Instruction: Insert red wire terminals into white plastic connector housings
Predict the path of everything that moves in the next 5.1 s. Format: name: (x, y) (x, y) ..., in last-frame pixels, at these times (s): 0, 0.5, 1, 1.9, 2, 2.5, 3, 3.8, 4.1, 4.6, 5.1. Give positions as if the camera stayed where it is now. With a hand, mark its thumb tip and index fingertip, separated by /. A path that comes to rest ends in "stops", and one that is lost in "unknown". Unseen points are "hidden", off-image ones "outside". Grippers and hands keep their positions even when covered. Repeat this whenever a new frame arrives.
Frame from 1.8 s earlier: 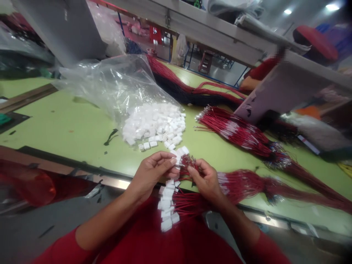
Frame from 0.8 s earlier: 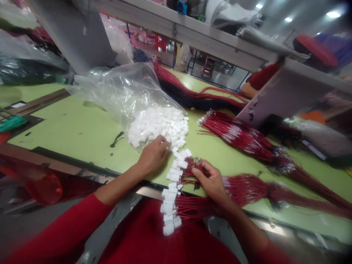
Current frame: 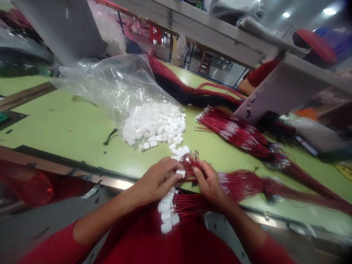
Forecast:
white plastic connector housing: (180, 174) (180, 169) (178, 166) hidden hidden hidden hidden hidden hidden hidden hidden
white plastic connector housing: hidden hidden hidden hidden hidden (173, 150) (175, 157) (172, 162) (172, 165) (176, 165) hidden
left hand: (180, 174)/(183, 173) (183, 168)/(186, 164) (180, 164)/(182, 163) (173, 145)/(172, 150) (172, 147)/(174, 149) (174, 149)/(173, 146) (176, 156)/(177, 151) (172, 166)/(172, 161) (172, 168)/(171, 162) (172, 165)/(173, 160) (157, 151)/(159, 150)
right hand: (195, 169)/(191, 170) (194, 166)/(192, 170) (191, 170)/(191, 174) (194, 164)/(193, 174) (194, 164)/(193, 174) (189, 165)/(191, 169) stops

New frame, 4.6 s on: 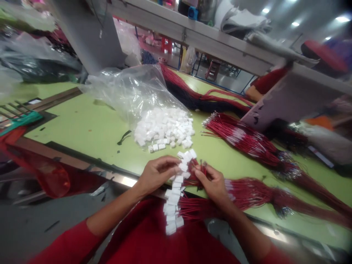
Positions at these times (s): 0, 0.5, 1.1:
left hand: (179, 167)/(180, 162) (165, 153)/(167, 152) (186, 160)/(183, 159)

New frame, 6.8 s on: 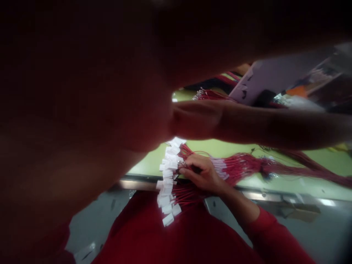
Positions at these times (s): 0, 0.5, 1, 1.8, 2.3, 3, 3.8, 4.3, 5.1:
red wire bundle with white connectors: (221, 169) (218, 170) (221, 167) (225, 168) (229, 166) (225, 167) (223, 167) (220, 168) (226, 167)
white plastic connector housing: hidden hidden hidden (160, 149) (175, 171) (171, 159) (173, 166) hidden hidden
right hand: (180, 171)/(184, 174) (180, 169)/(186, 174) (183, 167)/(182, 169) (187, 162)/(189, 167) (191, 154)/(189, 157) (185, 165)/(188, 170) (182, 166)/(190, 172) (188, 167)/(188, 166) (192, 163)/(192, 165)

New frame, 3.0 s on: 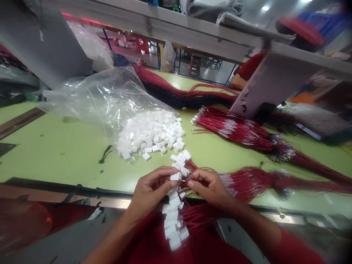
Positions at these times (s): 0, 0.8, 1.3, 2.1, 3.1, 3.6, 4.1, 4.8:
white plastic connector housing: (175, 177) (178, 184) hidden hidden hidden hidden hidden hidden
left hand: (176, 181)/(177, 173) (174, 187)/(181, 180) (154, 169)/(160, 162) (181, 188)/(191, 182) (184, 188)/(188, 180) (181, 187)/(184, 179) (178, 188)/(186, 181) (167, 159)/(169, 152)
right hand: (189, 183)/(193, 188) (187, 184)/(195, 190) (193, 185)/(193, 184) (197, 180)/(197, 182) (193, 181)/(197, 179) (194, 184)/(197, 188) (193, 186)/(200, 191) (191, 175)/(190, 181)

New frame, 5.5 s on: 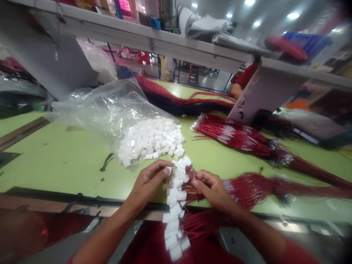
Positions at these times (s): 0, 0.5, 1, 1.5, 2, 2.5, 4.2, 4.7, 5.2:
red wire bundle with white connectors: (230, 191) (230, 191) (230, 192) (232, 190) (230, 191) (232, 193) (229, 192) (229, 192) (248, 191)
white plastic connector housing: (168, 170) (175, 179) (178, 184) hidden hidden hidden hidden hidden hidden
white plastic connector housing: hidden hidden hidden hidden (173, 161) (181, 178) hidden hidden hidden
left hand: (170, 168)/(173, 166) (174, 180)/(176, 174) (178, 186)/(180, 178) (170, 159)/(171, 156) (174, 161)/(173, 159) (180, 179)/(187, 173) unknown
right hand: (193, 180)/(196, 187) (193, 183)/(199, 194) (190, 186)/(196, 196) (195, 176)/(192, 180) (196, 178)/(195, 183) (195, 183)/(195, 190) unknown

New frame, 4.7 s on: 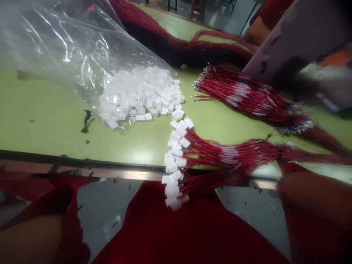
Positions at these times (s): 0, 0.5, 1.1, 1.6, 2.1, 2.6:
red wire bundle with white connectors: (229, 156) (247, 156) (231, 157) stops
white plastic connector housing: hidden hidden hidden hidden (176, 124) (180, 138)

